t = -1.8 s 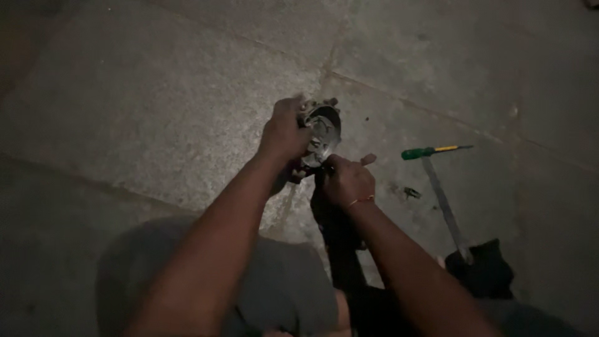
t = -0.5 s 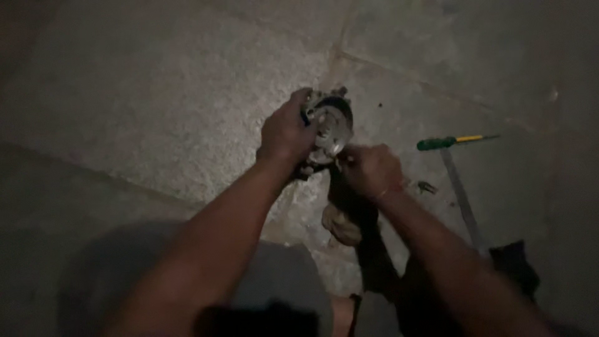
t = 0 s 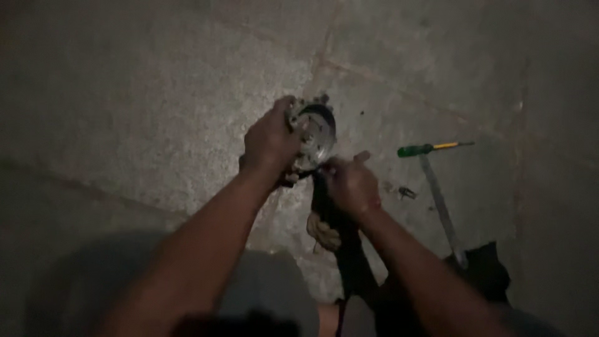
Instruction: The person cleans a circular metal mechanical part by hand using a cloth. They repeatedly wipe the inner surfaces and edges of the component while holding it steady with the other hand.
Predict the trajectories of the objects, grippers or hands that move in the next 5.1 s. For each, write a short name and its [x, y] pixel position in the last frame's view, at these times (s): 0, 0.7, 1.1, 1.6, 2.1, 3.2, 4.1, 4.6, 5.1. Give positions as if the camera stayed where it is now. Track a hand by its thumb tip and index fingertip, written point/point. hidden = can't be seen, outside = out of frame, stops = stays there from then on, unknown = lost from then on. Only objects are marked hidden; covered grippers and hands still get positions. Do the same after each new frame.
circular metal housing: [312, 136] [307, 135] [309, 136] [316, 142] [339, 145] [324, 125] [321, 131] stops
small metal scraping tool: [325, 170] [332, 159] [338, 144] [344, 169] [330, 179] [343, 158] [336, 166] [326, 160] [337, 164]
left hand: [306, 127]/[289, 99] [293, 124]/[280, 99] [297, 127]/[287, 96] [316, 131]/[306, 96] [331, 130]/[333, 96] [311, 107]/[308, 96] [292, 95]/[291, 112] [292, 97]/[293, 115] [288, 98]/[286, 108]
right hand: [325, 168]/[330, 160] [327, 161]/[331, 154] [337, 147]/[344, 145] [348, 168]/[354, 167] [327, 178]/[330, 180] [341, 160]/[346, 155] [328, 165]/[332, 151] [324, 164]/[327, 149] [330, 168]/[337, 158]

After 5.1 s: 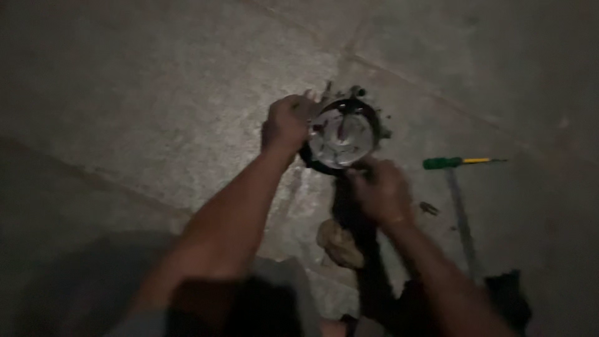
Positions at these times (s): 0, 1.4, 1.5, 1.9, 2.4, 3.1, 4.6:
small metal scraping tool: [358, 169] [360, 169] [359, 167] [362, 158] [366, 156] [412, 173] [408, 206]
left hand: [312, 94]/[308, 103] [313, 96]/[314, 111] [312, 96]/[314, 110] [314, 97]/[313, 112] [312, 99]/[311, 110] [313, 97]/[314, 111] [315, 96]/[318, 110]
right hand: [349, 173]/[358, 163] [357, 170]/[366, 167] [356, 172]/[363, 167] [357, 164]/[371, 159] [356, 161]/[366, 153] [403, 179]/[407, 175] [340, 180]/[344, 160]

